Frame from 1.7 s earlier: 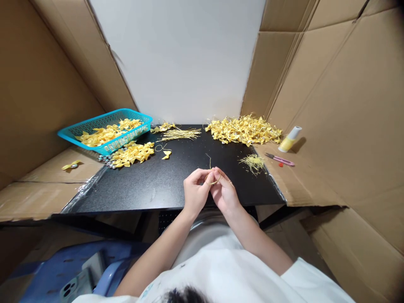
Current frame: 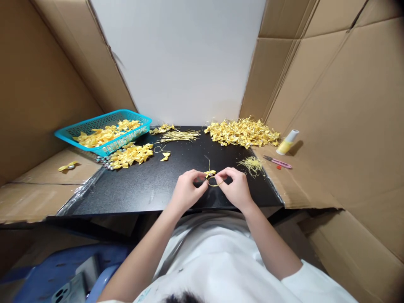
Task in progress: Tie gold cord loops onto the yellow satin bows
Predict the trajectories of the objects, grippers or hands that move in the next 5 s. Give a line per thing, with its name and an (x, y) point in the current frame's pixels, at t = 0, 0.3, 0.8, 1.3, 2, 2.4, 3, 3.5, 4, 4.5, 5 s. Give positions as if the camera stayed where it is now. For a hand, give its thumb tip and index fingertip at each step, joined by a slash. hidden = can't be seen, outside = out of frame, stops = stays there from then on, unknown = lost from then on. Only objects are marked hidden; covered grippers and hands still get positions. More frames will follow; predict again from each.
yellow satin bow with bell and gold cord: (210, 173) (210, 173) (212, 172) (212, 167) (212, 165) (209, 165) (209, 164) (211, 165) (210, 163) (213, 160) (214, 161)
left hand: (208, 180)/(208, 179) (208, 175)/(203, 175) (210, 174)/(208, 173) (214, 167)/(212, 167) (214, 166)/(208, 165) (217, 171)/(209, 166) (217, 167)/(211, 167) (214, 166)/(208, 169) (212, 168)/(207, 171) (213, 162)/(211, 162) (213, 163)/(210, 162)
right hand: (218, 176)/(216, 180) (217, 172)/(216, 174) (214, 171)/(213, 172) (214, 166)/(213, 167) (214, 164)/(214, 167) (215, 164)/(215, 167) (214, 164)/(214, 167) (214, 167)/(217, 173) (210, 163)/(209, 166) (220, 174)/(217, 177) (233, 168)/(231, 171)

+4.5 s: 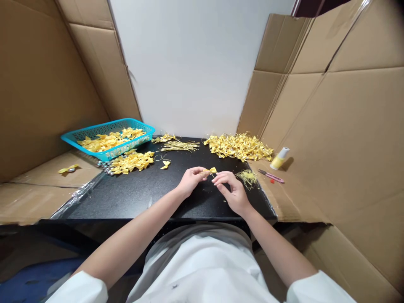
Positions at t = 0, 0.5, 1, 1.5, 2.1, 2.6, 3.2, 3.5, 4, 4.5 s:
yellow satin bow with bell and gold cord: (211, 171) (213, 172) (217, 179) (216, 181) (215, 181) (215, 183) (215, 185) (215, 185) (216, 189) (215, 193)
left hand: (212, 172)/(209, 172) (212, 173)/(209, 173) (216, 180)/(212, 179) (214, 184)/(208, 186) (213, 183)/(205, 185) (213, 184)/(205, 187) (213, 186)/(204, 188) (214, 186)/(204, 189) (214, 190)/(205, 193) (214, 194)/(202, 198)
right hand: (218, 184)/(215, 187) (230, 178)/(228, 181) (221, 179)/(221, 181) (215, 172)/(215, 174) (219, 187)/(218, 187) (220, 187)/(218, 189) (221, 190)/(218, 192) (221, 190)/(218, 192) (222, 193)/(219, 197) (222, 198)/(220, 201)

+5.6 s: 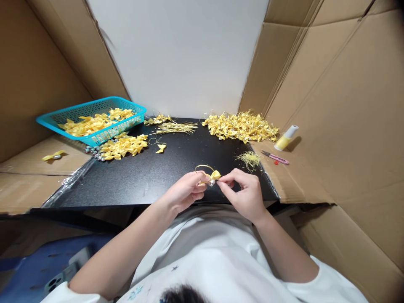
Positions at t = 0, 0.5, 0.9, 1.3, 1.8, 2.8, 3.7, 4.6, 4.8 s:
right hand: (222, 182)/(219, 187) (218, 182)/(217, 186) (213, 181)/(215, 182) (216, 182)/(217, 184) (219, 182)/(219, 186) stops

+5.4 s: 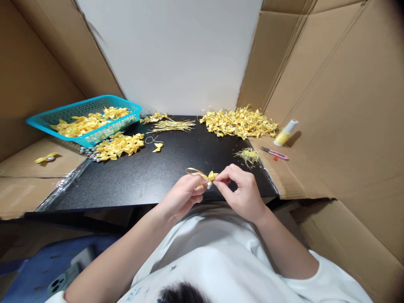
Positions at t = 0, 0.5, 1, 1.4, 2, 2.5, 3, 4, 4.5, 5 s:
yellow satin bow with bell and gold cord: (211, 178) (211, 177) (215, 177) (217, 176) (217, 175) (217, 174) (217, 175) (217, 175) (216, 174) (211, 168)
left hand: (209, 182)/(200, 183) (210, 181)/(201, 184) (214, 181)/(204, 185) (216, 181)/(206, 184) (217, 179)/(206, 184) (216, 177)/(204, 183) (216, 178)/(205, 184) (216, 179)/(205, 184) (215, 178)/(207, 183) (211, 170)/(205, 176)
right hand: (217, 180)/(218, 188) (218, 179)/(218, 186) (226, 176)/(227, 179) (224, 178)/(228, 181) (222, 176)/(232, 178) (225, 174)/(232, 178) (224, 173)/(229, 176) (221, 172)/(231, 173) (218, 174)/(228, 174) (214, 167)/(212, 174)

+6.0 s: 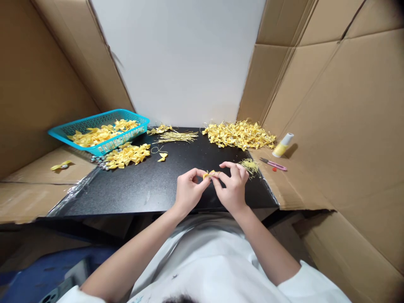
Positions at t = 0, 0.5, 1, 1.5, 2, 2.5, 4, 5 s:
right hand: (215, 176)/(211, 177) (216, 172)/(212, 173) (223, 172)/(220, 174) (230, 171)/(228, 175) (216, 180)/(211, 177) (218, 179)/(216, 180) (220, 182)/(215, 183) (218, 184)/(218, 185)

